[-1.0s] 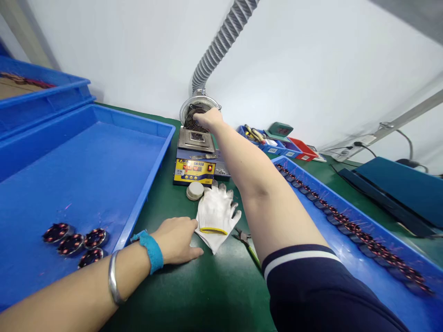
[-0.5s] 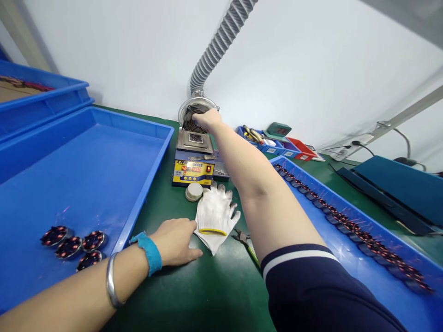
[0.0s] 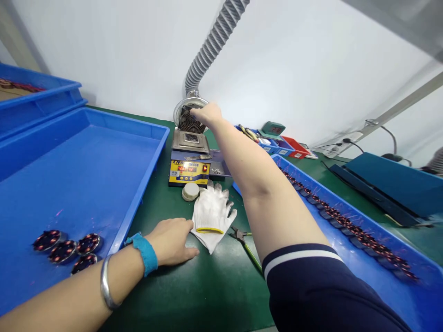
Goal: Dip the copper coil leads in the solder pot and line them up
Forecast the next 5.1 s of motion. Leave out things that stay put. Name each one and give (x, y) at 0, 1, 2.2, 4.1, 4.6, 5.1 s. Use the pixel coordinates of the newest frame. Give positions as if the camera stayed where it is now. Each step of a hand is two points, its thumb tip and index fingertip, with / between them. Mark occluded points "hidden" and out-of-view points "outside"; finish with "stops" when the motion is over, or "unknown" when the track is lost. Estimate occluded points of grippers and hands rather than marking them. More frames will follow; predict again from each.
copper wound coil: (192, 113) (198, 121) (231, 135) hidden hidden hidden
copper wound coil: (48, 241) (48, 241) (48, 241) (48, 241) (25, 235) (208, 221)
left hand: (197, 248)/(192, 232) (199, 247)/(193, 232) (199, 248)/(192, 234) (67, 220)/(57, 197) (64, 218)/(55, 211) (221, 221)/(205, 202)
right hand: (192, 108)/(200, 108) (194, 124)/(200, 116) (221, 134)/(226, 139) unknown

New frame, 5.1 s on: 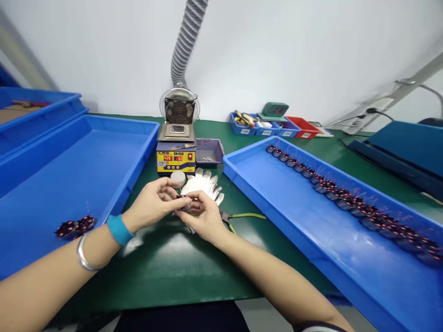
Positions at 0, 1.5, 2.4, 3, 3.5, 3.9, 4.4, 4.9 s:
copper wound coil: (181, 200) (185, 210) (178, 220) (190, 116) (181, 108) (180, 112) (178, 109) (175, 108)
left hand: (190, 199)/(182, 185) (177, 183)/(169, 192) (168, 175)/(166, 180) (185, 196)/(185, 192) (188, 205)/(190, 198) (189, 207)/(191, 198) (189, 207)/(191, 198) (187, 202)/(188, 194)
right hand: (174, 212)/(183, 198) (183, 222)/(189, 206) (175, 236)/(178, 215) (187, 108)/(192, 117) (175, 105)/(182, 107) (174, 109)/(182, 110) (174, 105)/(181, 108) (171, 98)/(177, 106)

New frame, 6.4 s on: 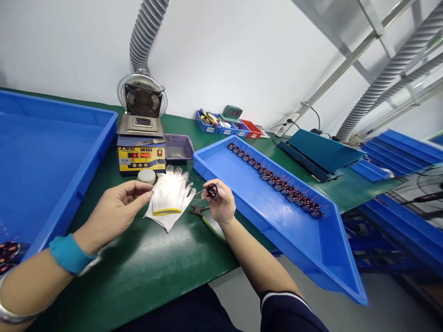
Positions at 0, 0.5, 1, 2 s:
copper wound coil: (212, 191) (218, 195) (221, 188) (158, 112)
left hand: (158, 189)/(155, 186) (162, 193)/(159, 188) (162, 195)/(159, 190) (165, 202)/(167, 197)
right hand: (217, 189)/(205, 185) (226, 194)/(212, 192) (230, 182)/(217, 185) (149, 103)/(155, 116)

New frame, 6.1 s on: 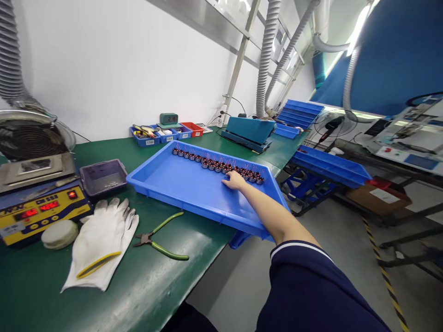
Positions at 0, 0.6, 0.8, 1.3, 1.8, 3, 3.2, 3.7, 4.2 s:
copper wound coil: hidden (64, 257) (60, 261) (35, 275) (58, 199) (15, 141) (16, 142) (18, 140) (8, 141)
right hand: (222, 180)/(224, 175) (203, 178)/(202, 170) (187, 165)/(189, 159) (36, 272)/(34, 252) (41, 210)/(60, 185) (4, 160)/(16, 143) (1, 161)/(18, 146) (11, 155)/(20, 143) outside/(6, 143)

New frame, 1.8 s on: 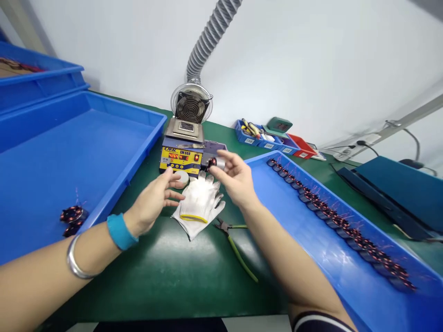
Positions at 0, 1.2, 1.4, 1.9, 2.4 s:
copper wound coil: (215, 164) (188, 106) (189, 106) stops
left hand: (173, 163)/(183, 176) (192, 178)/(197, 193) (193, 180)/(196, 192) (192, 179)/(196, 192) (191, 181)/(193, 189)
right hand: (210, 167)/(216, 153) (178, 115)/(187, 107) (177, 115)/(187, 109) (182, 114)/(189, 108) (180, 104)/(190, 106)

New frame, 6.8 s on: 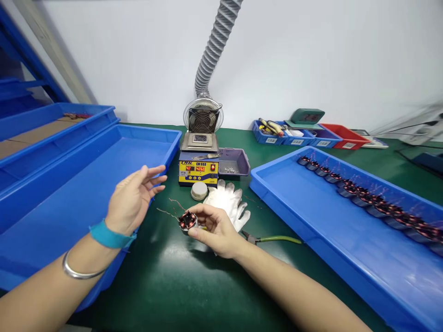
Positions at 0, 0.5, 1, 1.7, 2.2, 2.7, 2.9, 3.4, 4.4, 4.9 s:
copper wound coil: (188, 221) (189, 228) (213, 141) (200, 121) (201, 122) (206, 115) (206, 119) (205, 123) (324, 180) (349, 188)
left hand: (155, 166)/(164, 174) (167, 171)/(149, 194) (203, 214)/(198, 212) (207, 221)/(203, 212) (207, 223)/(202, 210) stops
right hand: (187, 232)/(186, 215) (190, 239)/(187, 222) (203, 132)/(210, 140) (197, 119)/(201, 115) (199, 119)/(204, 116) (201, 108)/(206, 109) (202, 115)/(206, 116) (202, 118)/(204, 119) (315, 179)/(329, 175) (345, 182)/(366, 182)

